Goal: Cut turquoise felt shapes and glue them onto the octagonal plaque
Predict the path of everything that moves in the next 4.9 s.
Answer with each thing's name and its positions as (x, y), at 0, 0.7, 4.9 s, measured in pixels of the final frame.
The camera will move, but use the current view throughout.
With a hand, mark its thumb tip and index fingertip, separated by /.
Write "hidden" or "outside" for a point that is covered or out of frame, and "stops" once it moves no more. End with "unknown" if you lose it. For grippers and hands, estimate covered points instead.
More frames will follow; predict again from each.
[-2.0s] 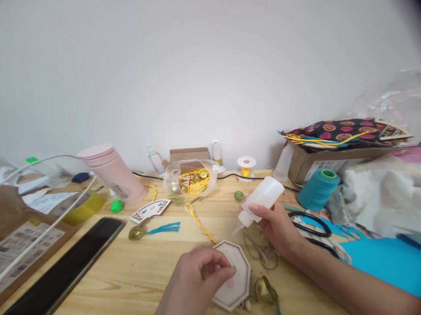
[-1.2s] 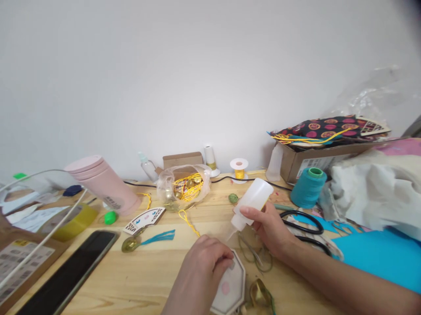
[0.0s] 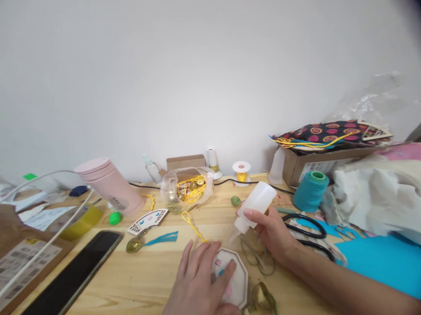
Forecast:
left hand: (237, 306)/(233, 264) (232, 305)/(230, 257) (196, 187)/(195, 186)

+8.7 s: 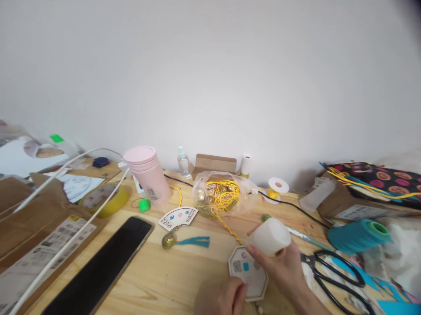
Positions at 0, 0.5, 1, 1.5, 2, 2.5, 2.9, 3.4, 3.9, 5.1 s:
white plastic glue bottle: (268, 238) (270, 241) (281, 227) (301, 228) (310, 241) (293, 241) (283, 242) (282, 241) (286, 240) (299, 238)
right hand: (247, 243)/(252, 240) (247, 243)/(253, 238) (272, 223)/(271, 223) (309, 217)/(291, 216) (318, 231)/(298, 227) (278, 235)/(276, 231) (266, 238)/(268, 231) (263, 239)/(266, 234) (271, 235)/(269, 232) (292, 230)/(285, 228)

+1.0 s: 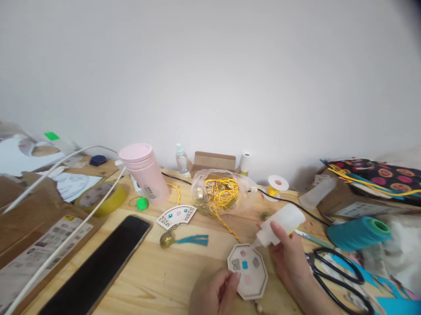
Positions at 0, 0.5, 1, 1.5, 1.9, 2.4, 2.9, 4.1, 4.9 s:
white plastic glue bottle: (281, 225) (301, 226) (310, 240) (292, 239) (282, 240) (281, 240) (286, 238) (299, 236) (304, 237)
left hand: (237, 270)/(237, 296) (223, 249)/(223, 264) (247, 255)/(248, 261) (231, 247)/(230, 258) (238, 259)/(238, 272) (236, 260)/(238, 272) (237, 260)/(237, 271) (240, 254)/(243, 259) (239, 265)/(244, 250)
right hand: (271, 221)/(270, 221) (309, 215)/(291, 214) (318, 229)/(298, 225) (278, 234)/(275, 229) (265, 236)/(267, 230) (263, 238)/(265, 232) (270, 233)/(268, 230) (292, 229)/(285, 227) (292, 232)/(288, 229)

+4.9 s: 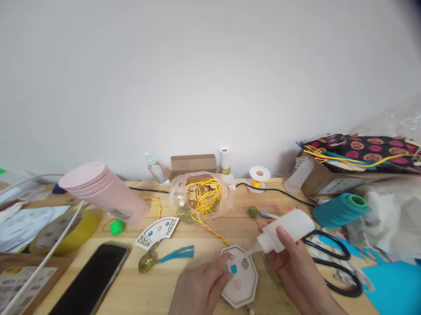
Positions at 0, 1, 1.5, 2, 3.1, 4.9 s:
white plastic glue bottle: (285, 232) (285, 232) (268, 262) (261, 267) (284, 234) (289, 233)
left hand: (227, 274)/(231, 255) (231, 298)/(225, 257) unknown
right hand: (273, 229)/(271, 224) (277, 225)/(272, 224) (244, 268)/(249, 251) (236, 275)/(241, 257) (278, 227)/(274, 223) (284, 224)/(277, 223)

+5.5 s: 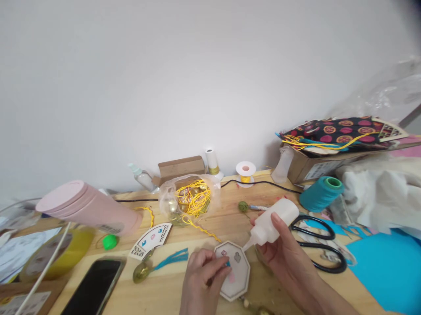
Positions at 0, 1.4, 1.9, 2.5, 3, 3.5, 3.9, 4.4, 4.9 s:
left hand: (230, 264)/(232, 259) (232, 297)/(227, 263) unknown
right hand: (268, 213)/(264, 214) (269, 213)/(264, 214) (267, 215)/(262, 214) (262, 220)/(258, 215) (261, 220)/(258, 216) (262, 218)/(259, 214) (259, 216)/(255, 212) (260, 215)/(255, 211) (260, 210)/(256, 210)

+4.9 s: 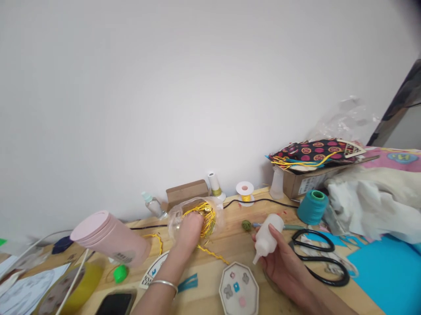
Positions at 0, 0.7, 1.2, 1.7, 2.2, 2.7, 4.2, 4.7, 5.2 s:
white plastic glue bottle: (268, 235) (269, 236) (269, 236) (282, 249) (259, 277) (257, 281) (256, 284) (272, 245) (275, 239)
right hand: (261, 226)/(258, 227) (262, 225)/(259, 227) (262, 228)/(259, 228) (266, 258)/(265, 242) (237, 296)/(242, 281) (235, 299)/(242, 279) (237, 298)/(241, 281) (271, 235)/(262, 235) (276, 228)/(265, 230)

